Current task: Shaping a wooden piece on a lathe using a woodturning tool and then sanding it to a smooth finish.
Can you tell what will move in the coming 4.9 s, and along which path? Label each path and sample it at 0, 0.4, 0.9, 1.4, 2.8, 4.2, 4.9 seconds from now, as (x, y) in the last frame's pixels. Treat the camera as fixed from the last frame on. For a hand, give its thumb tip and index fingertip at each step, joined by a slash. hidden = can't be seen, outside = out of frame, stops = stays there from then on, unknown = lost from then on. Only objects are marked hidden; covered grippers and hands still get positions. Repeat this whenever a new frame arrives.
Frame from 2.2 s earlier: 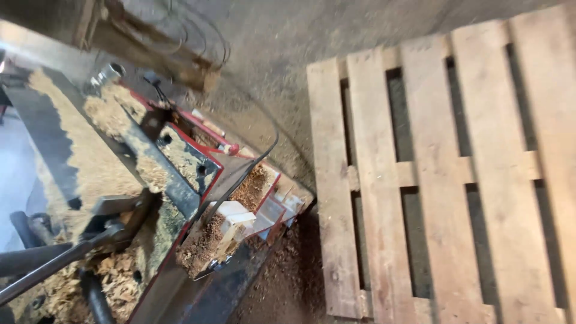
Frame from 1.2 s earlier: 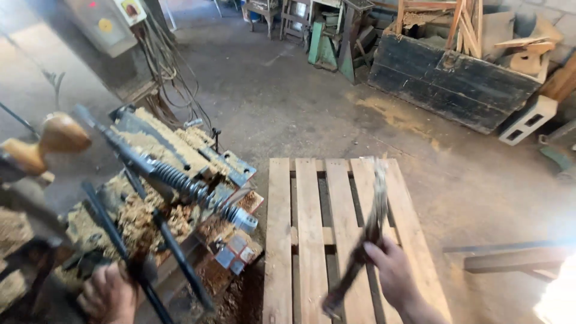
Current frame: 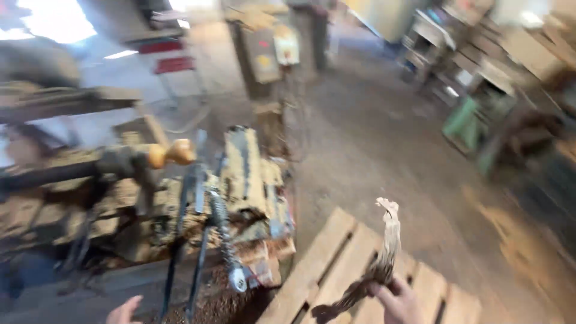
stained brown polishing rag: (380, 268) (230, 272) (255, 204) (258, 170) (186, 143) (183, 142) (191, 142)
left hand: (147, 321)/(147, 296) (221, 308)/(225, 291) (244, 231)/(249, 217) (260, 183)/(254, 181) (186, 156)/(173, 144) (186, 154)/(174, 141) (195, 154)/(189, 138)
right hand: (371, 286)/(371, 277) (232, 302)/(227, 294) (264, 206)/(264, 213) (249, 156)/(261, 165) (167, 128)/(164, 133) (169, 131)/(165, 135) (175, 125)/(170, 127)

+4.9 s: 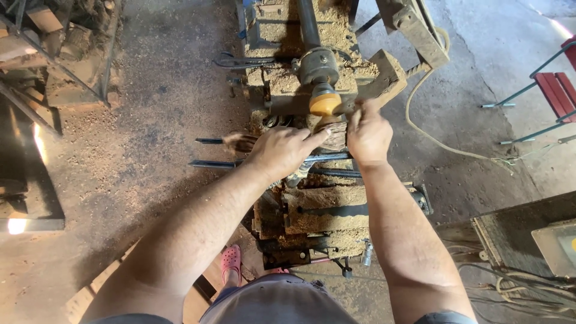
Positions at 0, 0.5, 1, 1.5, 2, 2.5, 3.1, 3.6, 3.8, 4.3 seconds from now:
stained brown polishing rag: (333, 135) (334, 132) (332, 121) (330, 126) (329, 132) (332, 141) (331, 131) (332, 121) (331, 122) (328, 113)
left hand: (311, 143)/(332, 132) (313, 139)/(330, 124) (305, 132)/(316, 122) (305, 133)/(311, 124) (308, 140)/(318, 114) (309, 144)/(319, 125) (307, 133)/(312, 129) (306, 128)/(309, 128) (307, 127)/(310, 129) (308, 124)/(305, 126)
right hand: (360, 111)/(357, 105) (354, 107)/(352, 105) (344, 102)/(343, 101) (344, 103)/(339, 101) (355, 105)/(349, 100) (356, 111)/(352, 105) (360, 103)/(355, 101) (349, 103)/(345, 100) (348, 104)/(344, 100) (342, 101)/(340, 97)

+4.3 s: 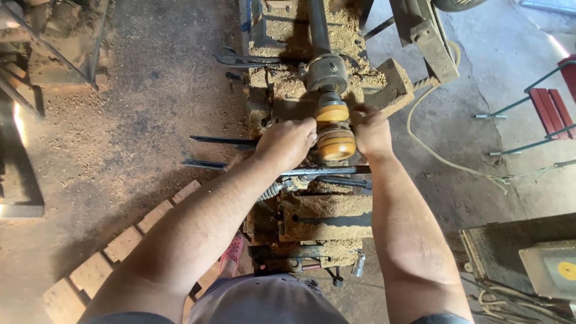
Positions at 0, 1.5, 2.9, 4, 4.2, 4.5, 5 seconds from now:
stained brown polishing rag: (334, 128) (331, 109) (335, 115) (335, 121) (333, 120) (331, 123) (334, 119)
left hand: (313, 138)/(310, 140) (316, 123)/(327, 114) (315, 127)/(328, 121) (317, 129)/(323, 129) (316, 129)/(321, 131) (314, 129)/(320, 132) (316, 124)/(320, 126)
right hand: (350, 116)/(347, 111) (331, 103)/(350, 126) (340, 112)/(351, 127) (343, 118)/(351, 130) (338, 119)/(347, 131) (335, 118)/(349, 131) (344, 120)/(355, 123)

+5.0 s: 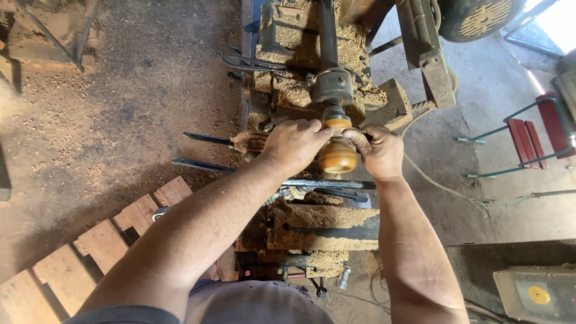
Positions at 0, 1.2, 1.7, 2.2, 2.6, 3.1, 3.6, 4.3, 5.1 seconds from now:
stained brown polishing rag: (338, 132) (334, 138) (336, 129) (334, 122) (334, 137) (334, 142) stops
left hand: (321, 135)/(324, 138) (312, 147)/(322, 147) (315, 135)/(321, 134) (311, 131)/(326, 122) (315, 142)/(321, 141) (314, 149)/(324, 151) (320, 149)/(318, 156) (319, 146)/(319, 153) (319, 143)/(323, 148)
right hand: (347, 134)/(357, 139) (341, 132)/(348, 144) (346, 128)/(355, 145) (342, 114)/(350, 133) (344, 137)/(350, 151) (339, 133)/(350, 152) (334, 135)/(347, 157) (334, 131)/(348, 156) (340, 156)/(341, 145)

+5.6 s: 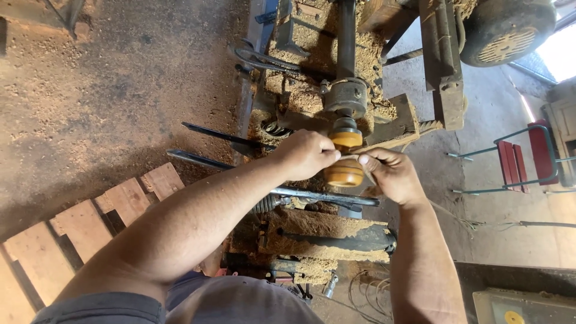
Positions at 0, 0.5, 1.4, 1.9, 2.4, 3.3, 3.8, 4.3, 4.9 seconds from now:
stained brown polishing rag: (349, 157) (343, 146) (344, 140) (354, 133) (346, 130) (348, 147) (340, 146) (343, 151) (342, 158)
left hand: (333, 154)/(332, 158) (335, 154)/(324, 146) (329, 146)/(323, 140) (333, 139)/(349, 123) (326, 137)/(340, 126) (329, 147)/(333, 142) (329, 147)/(320, 144) (331, 152)/(318, 155) (326, 160)/(318, 170)
right hand: (357, 154)/(355, 161) (357, 150)/(360, 157) (357, 147)/(367, 150) (361, 137)/(367, 146) (356, 133)/(363, 141) (353, 153)/(360, 158) (348, 149)/(354, 154) (361, 152)/(369, 159) (352, 151)/(367, 175)

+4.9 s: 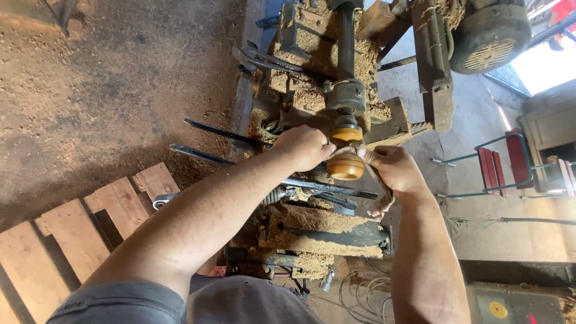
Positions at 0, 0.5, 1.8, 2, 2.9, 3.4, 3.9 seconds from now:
stained brown polishing rag: (346, 150) (346, 157) (343, 170) (354, 172) (354, 173) (360, 163) (354, 159)
left hand: (332, 151)/(323, 161) (334, 156)/(322, 162) (337, 165)/(329, 159) (339, 182)/(360, 160) (335, 171)/(353, 169) (335, 170)/(356, 162) (332, 161)/(341, 153)
right hand: (355, 144)/(368, 167) (361, 165)/(370, 181) (354, 177)/(363, 184) (368, 172)/(372, 187) (358, 177)/(366, 188) (367, 168)/(368, 184) (369, 160)/(371, 180)

